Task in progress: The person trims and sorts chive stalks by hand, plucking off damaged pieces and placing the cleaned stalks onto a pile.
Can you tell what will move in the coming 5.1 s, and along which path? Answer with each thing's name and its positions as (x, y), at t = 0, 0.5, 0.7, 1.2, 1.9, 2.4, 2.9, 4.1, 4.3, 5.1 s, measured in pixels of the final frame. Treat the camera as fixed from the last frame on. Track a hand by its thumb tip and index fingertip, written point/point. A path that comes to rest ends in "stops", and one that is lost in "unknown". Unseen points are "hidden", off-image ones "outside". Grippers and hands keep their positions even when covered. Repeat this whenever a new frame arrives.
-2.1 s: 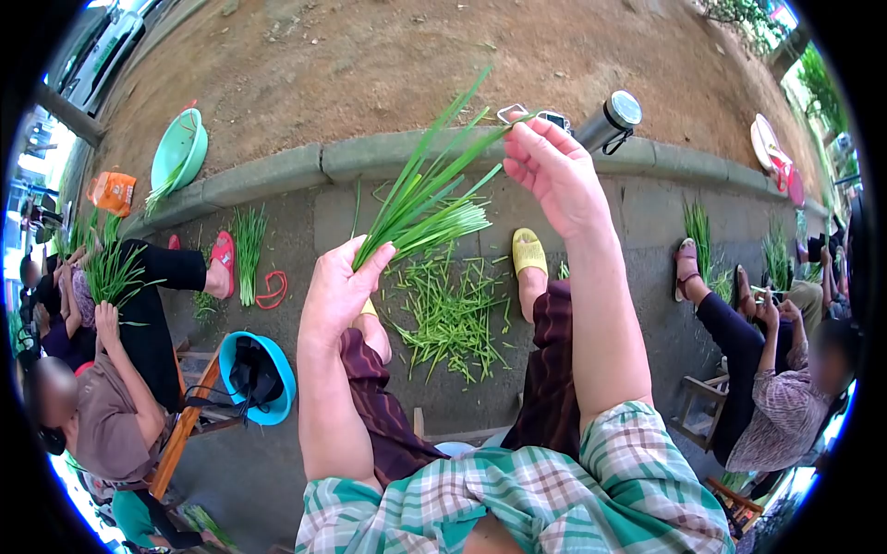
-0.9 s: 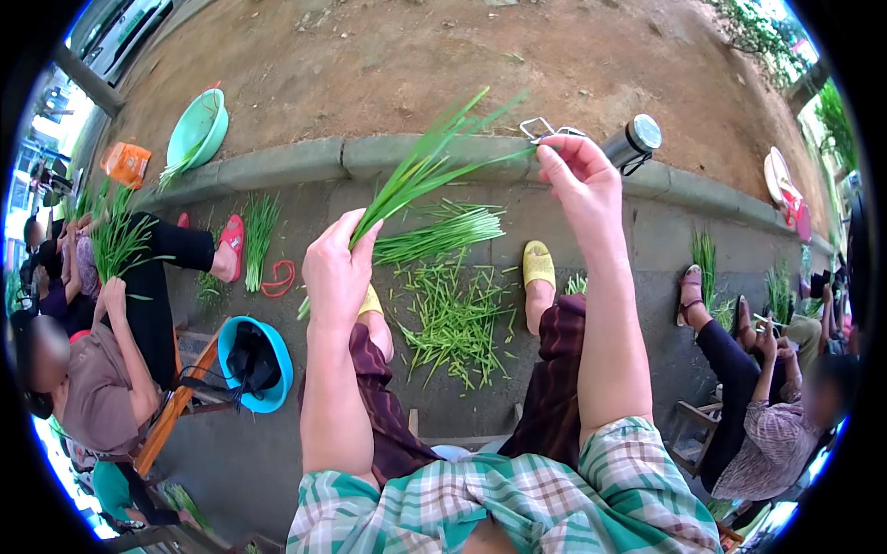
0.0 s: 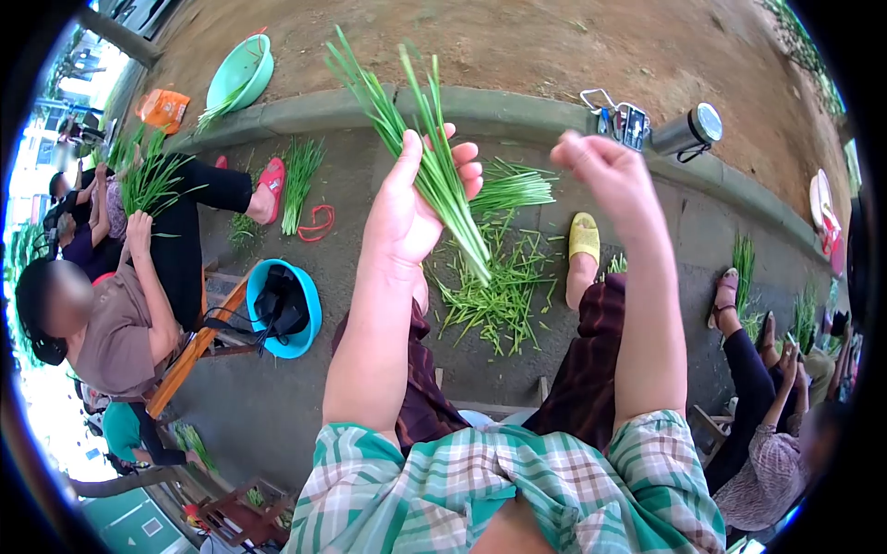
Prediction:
large bunch of green chives: (427, 166) (417, 149) (454, 137) (389, 150) (399, 140) (407, 149) (404, 149) (511, 152) (480, 151) (503, 162)
left hand: (409, 133)/(449, 130) (389, 134)/(433, 118) (421, 140)/(463, 151) (417, 153)/(428, 141) (427, 148)/(434, 127) (452, 166)/(440, 132) (435, 156)/(442, 142) (508, 205)/(511, 191) (491, 188)/(497, 182) (515, 198)/(530, 199)
right hand: (565, 142)/(562, 150) (456, 209)/(452, 232) (479, 191)/(497, 191) (457, 228)/(450, 174) (470, 191)/(469, 187) (479, 181)/(465, 187) (468, 207)/(474, 206) (580, 116)/(573, 109) (581, 125)/(578, 118) (643, 109)/(631, 111)

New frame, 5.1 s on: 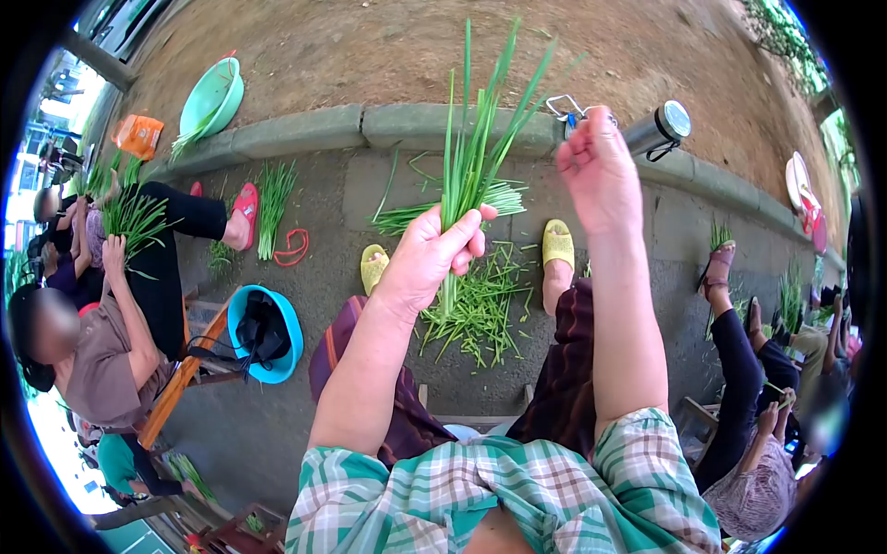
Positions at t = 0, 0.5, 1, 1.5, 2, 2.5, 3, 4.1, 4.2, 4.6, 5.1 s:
large bunch of green chives: (463, 180) (447, 175) (447, 178) (436, 186) (438, 190) (431, 178) (428, 169) (390, 168) (390, 173) (378, 171) (372, 169)
left hand: (477, 215)/(493, 215) (450, 195)/(475, 185) (455, 199)/(472, 182) (452, 201)/(456, 178) (463, 207)/(464, 181) (457, 215)/(453, 184) (448, 205)/(449, 183) (401, 174)/(416, 156) (388, 169)/(407, 148) (386, 168)/(397, 144) (382, 169)/(389, 144)
right hand: (602, 115)/(591, 117) (482, 170)/(468, 170) (483, 165)/(466, 171) (481, 158)/(475, 159) (484, 167)/(481, 163) (485, 181)/(481, 167) (489, 182)/(493, 177) (459, 194)/(458, 191) (448, 197)/(442, 205) (443, 208)/(441, 220) (465, 187)/(459, 191)

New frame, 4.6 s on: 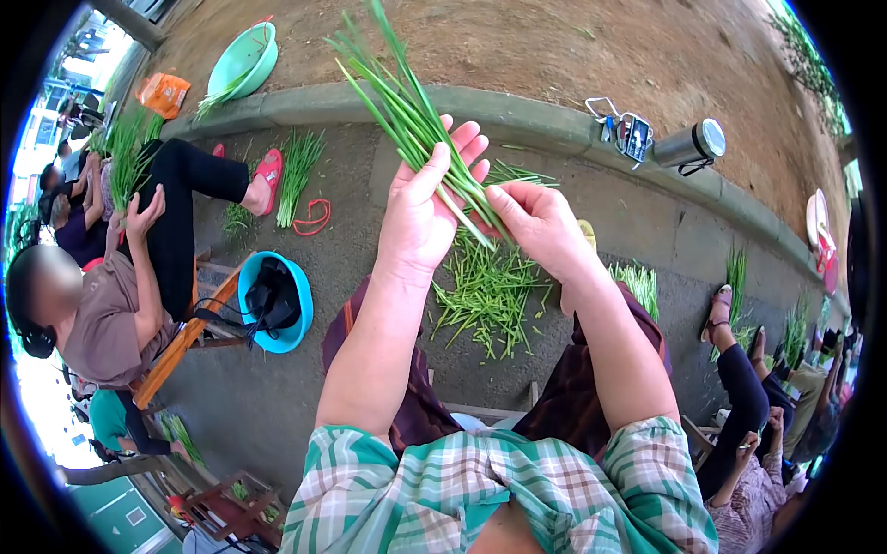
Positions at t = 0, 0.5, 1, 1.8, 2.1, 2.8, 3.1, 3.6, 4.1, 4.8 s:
large bunch of green chives: (427, 145) (420, 142) (413, 140) (503, 169) (488, 160) (432, 151) (440, 147) (481, 188) (514, 201) (678, 316)
left hand: (437, 143)/(450, 120) (432, 144)/(440, 120) (439, 148)/(439, 124) (520, 201)/(528, 186) (504, 183)/(518, 168) (451, 155)/(461, 141) (458, 160)/(469, 152) (460, 205)/(462, 192) (489, 218)/(501, 190) (506, 240)/(515, 184)
right hand: (489, 192)/(483, 205) (514, 174)/(506, 178) (483, 209)/(482, 201) (575, 136)/(563, 136) (591, 132)/(581, 135) (499, 240)/(498, 246) (504, 215)/(502, 210) (498, 228)/(489, 193) (532, 226)/(529, 210) (676, 310)/(676, 305)

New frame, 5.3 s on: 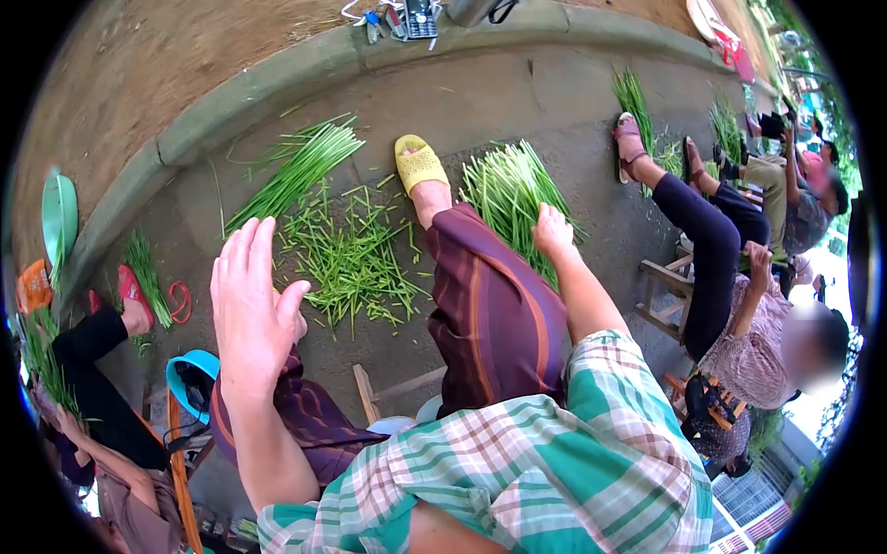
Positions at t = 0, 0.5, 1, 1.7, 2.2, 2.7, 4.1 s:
single chive stalk: (218, 191) (218, 191) (218, 191) (216, 188) (200, 205) (168, 293) (161, 242)
left hand: (291, 286)/(264, 219) (353, 365)/(343, 312) (239, 390)/(213, 339) (225, 215)/(217, 221) (202, 217)/(202, 217) (164, 288)/(177, 274) unknown
right hand: (535, 230)/(544, 206) (516, 175)/(522, 163) (306, 145)/(310, 141) (348, 144)/(345, 137) (321, 156)/(317, 152) (206, 271)/(171, 249) (147, 246)/(156, 210)

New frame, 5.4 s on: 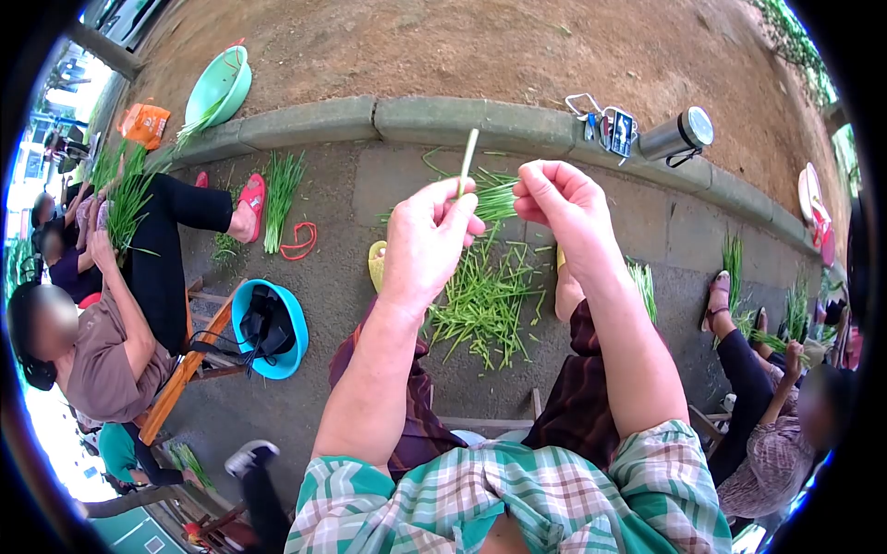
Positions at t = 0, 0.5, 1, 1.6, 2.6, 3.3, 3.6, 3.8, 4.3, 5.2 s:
single chive stalk: (464, 169) (421, 162) (472, 220) (535, 299) (532, 296) (541, 287) (530, 249) (521, 231) (467, 180) hidden
small bunch of green chives: (486, 177) (486, 177) (486, 177) (486, 177) (486, 177) (495, 173) (469, 178) (404, 205) (478, 205) (523, 269)
left hand: (476, 202)/(475, 190) (433, 183)/(437, 161) (554, 295)/(556, 299) (523, 310)/(530, 302) (523, 306)/(530, 293) (527, 301)/(533, 301) (516, 269)/(512, 263) (504, 241)/(498, 230) (473, 195)/(491, 203) (534, 222)/(542, 225)
right hand: (532, 166)/(524, 170) (490, 295)/(505, 293) (545, 290)/(550, 292) (505, 183)/(503, 182) (530, 177)/(528, 172) (534, 186)/(538, 185) (524, 203)/(523, 213) (520, 239)/(515, 246) (489, 178)/(491, 163) (529, 172)/(524, 176)

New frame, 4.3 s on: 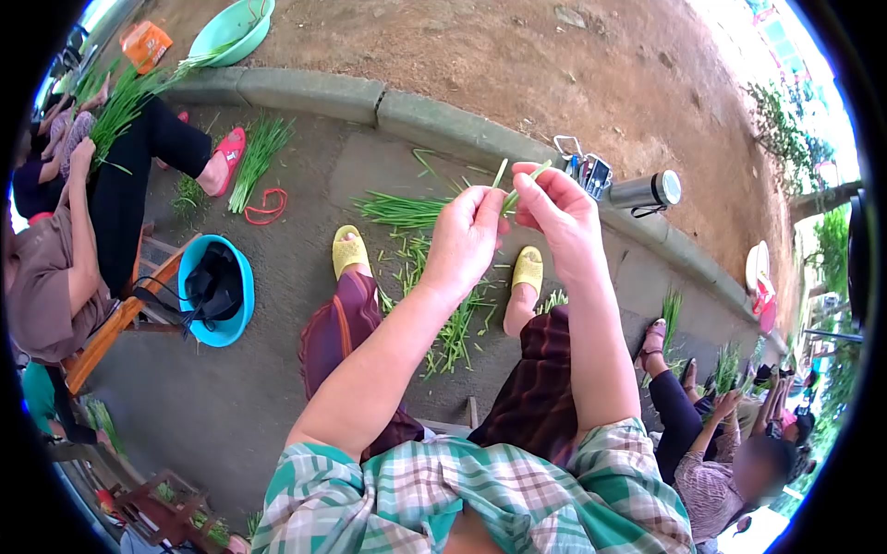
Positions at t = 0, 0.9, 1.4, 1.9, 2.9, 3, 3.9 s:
small bunch of green chives: (513, 198) (513, 262) (463, 217) (411, 180) (440, 197) (444, 198) (402, 176)
left hand: (502, 191)/(510, 203) (543, 227)/(544, 232) (445, 137)/(462, 137) (359, 114)/(378, 113) (421, 122)/(426, 123) (426, 123)/(431, 125) (329, 111)/(352, 106)
right hand: (524, 179)/(521, 169) (553, 184)/(541, 187) (563, 187)/(531, 189) (563, 182)/(547, 178) (495, 202)/(490, 203) (486, 212)/(482, 213) (536, 207)/(525, 211)

